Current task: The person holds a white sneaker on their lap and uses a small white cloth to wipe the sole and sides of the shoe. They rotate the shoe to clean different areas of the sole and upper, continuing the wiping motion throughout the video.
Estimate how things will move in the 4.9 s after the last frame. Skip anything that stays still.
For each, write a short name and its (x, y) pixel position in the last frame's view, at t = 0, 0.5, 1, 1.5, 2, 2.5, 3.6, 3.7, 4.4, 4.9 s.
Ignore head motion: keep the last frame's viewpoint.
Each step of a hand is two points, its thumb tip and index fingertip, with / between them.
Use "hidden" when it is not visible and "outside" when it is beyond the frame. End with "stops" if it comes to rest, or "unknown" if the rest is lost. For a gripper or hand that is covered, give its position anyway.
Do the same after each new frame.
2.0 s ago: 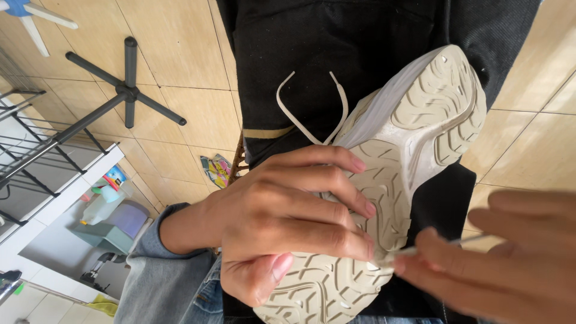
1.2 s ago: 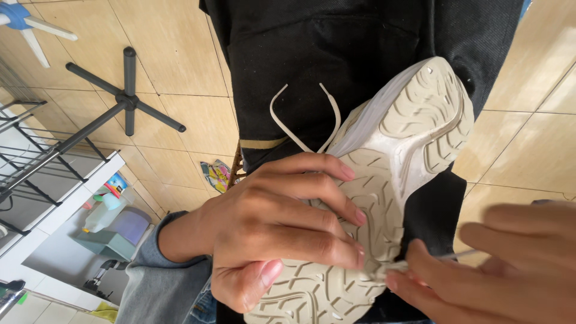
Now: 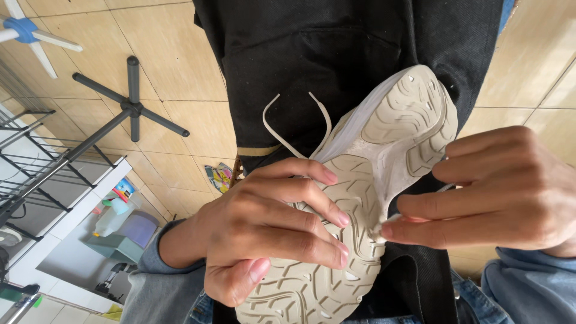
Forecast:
white and beige sneaker: (358, 193) (363, 190) (367, 197) (371, 209) (366, 216) (355, 227) (342, 239) (345, 238) (349, 236) (351, 238)
small white cloth on a thin pick: (378, 233) (387, 224) (383, 250) (384, 264) (384, 247) (391, 255) (394, 279) (375, 294) (395, 212) (396, 241)
left hand: (266, 268)/(341, 270) (273, 268)/(347, 272) (280, 274)/(350, 277) (280, 287)/(355, 280) (279, 293)/(353, 281) (275, 296)/(349, 287) (292, 284)/(369, 272) (291, 280)/(370, 271) (295, 286)/(367, 268) (295, 290)/(372, 270)
right hand: (404, 226)/(384, 219) (416, 235)/(393, 228) (397, 267)/(388, 264) (404, 272)/(394, 268) (407, 258)/(392, 252) (410, 250)/(400, 249) (412, 276)/(402, 280) (394, 296)/(386, 292) (440, 195)/(408, 216) (435, 247)/(412, 251)

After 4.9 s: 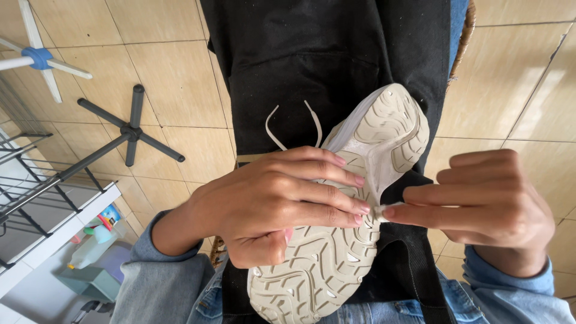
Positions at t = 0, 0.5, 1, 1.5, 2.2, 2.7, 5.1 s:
white and beige sneaker: (340, 200) (341, 209) (342, 211) (322, 244) (304, 269) (292, 300) (261, 301)
small white cloth on a thin pick: (379, 213) (375, 246) (366, 256) (391, 235) (352, 305) hidden outside
left hand: (292, 242)/(358, 230) (298, 249)/(360, 234) (298, 251)/(358, 235) outside/(324, 312) outside/(329, 313) outside/(291, 307) outside
right hand: (411, 215)/(393, 220) (395, 256)/(383, 250) (388, 264)/(382, 252) (423, 232)/(398, 249) outside/(356, 309) (449, 309)/(460, 294) outside

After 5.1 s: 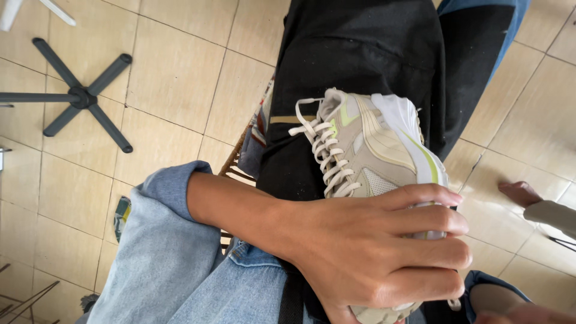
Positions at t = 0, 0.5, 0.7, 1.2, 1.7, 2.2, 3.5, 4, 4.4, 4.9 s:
white and beige sneaker: (385, 176) (386, 172) (389, 166) (388, 168) (387, 169) (385, 168) (411, 171) (436, 107) (426, 92) (498, 213)
small white cloth on a thin pick: (454, 303) (439, 312) (434, 315) (424, 321) (415, 265) (381, 306) (469, 271) (497, 265) (517, 261) (512, 213)
left hand: (423, 311)/(442, 289) (418, 292)/(429, 283) (421, 302)/(446, 282) (411, 311)/(458, 285) (405, 321)/(452, 282) (407, 313)/(447, 276) (417, 299)/(454, 232) (474, 287)/(514, 234) (485, 278)/(505, 217) (479, 260)/(492, 190)
right hand: (472, 290)/(480, 317) (452, 288)/(448, 295) unknown

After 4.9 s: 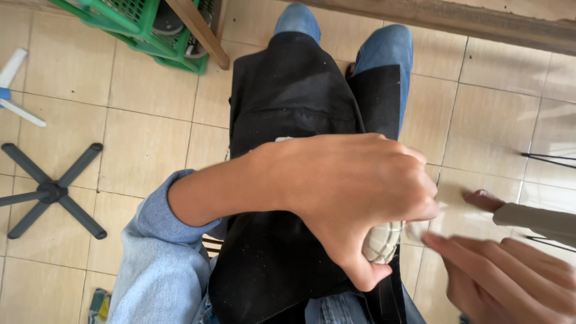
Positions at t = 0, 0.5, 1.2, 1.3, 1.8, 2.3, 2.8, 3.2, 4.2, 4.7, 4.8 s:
white and beige sneaker: (382, 238) (346, 191) (350, 235) (349, 249) (347, 211) (354, 190) (347, 176) (345, 184) (338, 174) stops
small white cloth on a thin pick: (415, 231) (389, 261) (371, 229) (395, 260) (425, 229) (428, 212) (428, 192) (425, 196) (416, 179) stops
left hand: (381, 281)/(370, 222) (381, 289)/(382, 232) (360, 285)/(367, 228) (360, 289)/(367, 232) (411, 251)/(444, 215) (426, 235)/(420, 211) (425, 211)/(428, 205) (420, 227)/(412, 212) (412, 204)/(427, 179) (402, 187)/(427, 175) (405, 197)/(423, 178)
right hand: (475, 262)/(435, 244) (439, 270)/(412, 255) (413, 245)/(392, 240) (412, 249)/(401, 244) (435, 227)/(436, 229) (424, 218)/(431, 207) (419, 221)/(432, 180) (412, 199)/(425, 199) (387, 226)/(411, 184) (433, 177)/(440, 178) (430, 172)/(439, 182)

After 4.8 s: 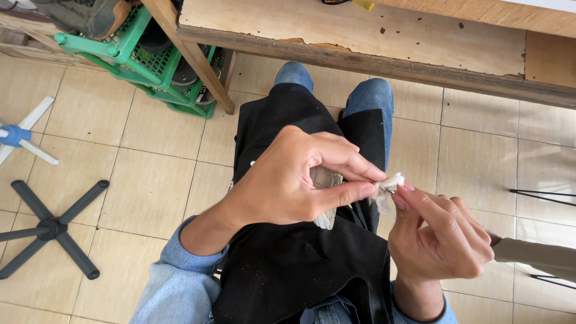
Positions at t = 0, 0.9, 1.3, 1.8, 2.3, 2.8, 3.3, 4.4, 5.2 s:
white and beige sneaker: (324, 183) (326, 220) (318, 212) (315, 209) (309, 182) (315, 187) (320, 186) (340, 190) (323, 184)
small white cloth on a thin pick: (388, 187) (347, 229) (348, 235) (360, 237) (351, 247) (372, 254) (357, 269) (408, 278) (380, 276)
left hand: (374, 196)/(387, 184) (340, 265)/(365, 215) (342, 268)/(346, 227) (345, 269)/(345, 225) (341, 270)/(373, 221) (347, 284)/(376, 233) (345, 285)/(382, 231) (394, 302)/(408, 248) (368, 292)/(378, 238)
right hand: (400, 188)/(408, 196) (366, 224)/(354, 227) (402, 237)/(358, 236) (402, 235)/(367, 237) (390, 252)/(362, 244) (409, 261)/(384, 245) (408, 274)/(373, 255) (446, 319)/(423, 273) (424, 281)/(394, 270)

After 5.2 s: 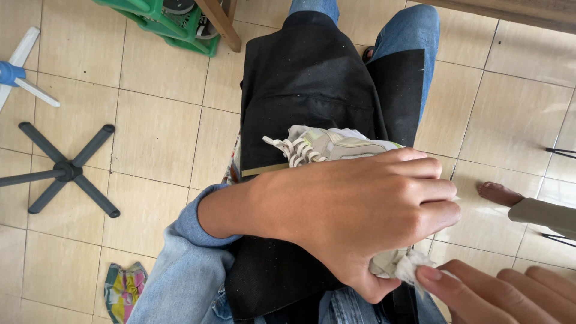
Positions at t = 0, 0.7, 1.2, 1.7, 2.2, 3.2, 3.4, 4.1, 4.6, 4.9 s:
white and beige sneaker: (351, 157) (338, 211) (358, 203) (356, 196) (354, 182) (351, 199) (338, 206) (349, 204) (353, 211) (354, 212)
small white cloth on a thin pick: (410, 268) (455, 218) (441, 228) (459, 214) (443, 175) (379, 208) (366, 218) (386, 229) stops
left hand: (399, 295)/(419, 234) (436, 242)/(457, 209) (437, 250)/(429, 236) (435, 267)/(449, 224) (433, 210)/(443, 197) (366, 276)/(409, 187) (349, 265)/(363, 209) (369, 261)/(386, 219) (366, 266)/(384, 218) (365, 260)/(386, 219)
right hand: (467, 282)/(430, 265) (463, 219)/(465, 210) (440, 237)/(447, 195) (470, 199)/(461, 223) (440, 176)/(448, 192) (405, 208)/(389, 218) (411, 216)/(372, 231) (437, 231)/(389, 233) (430, 224)/(389, 235) (433, 229)/(389, 234)

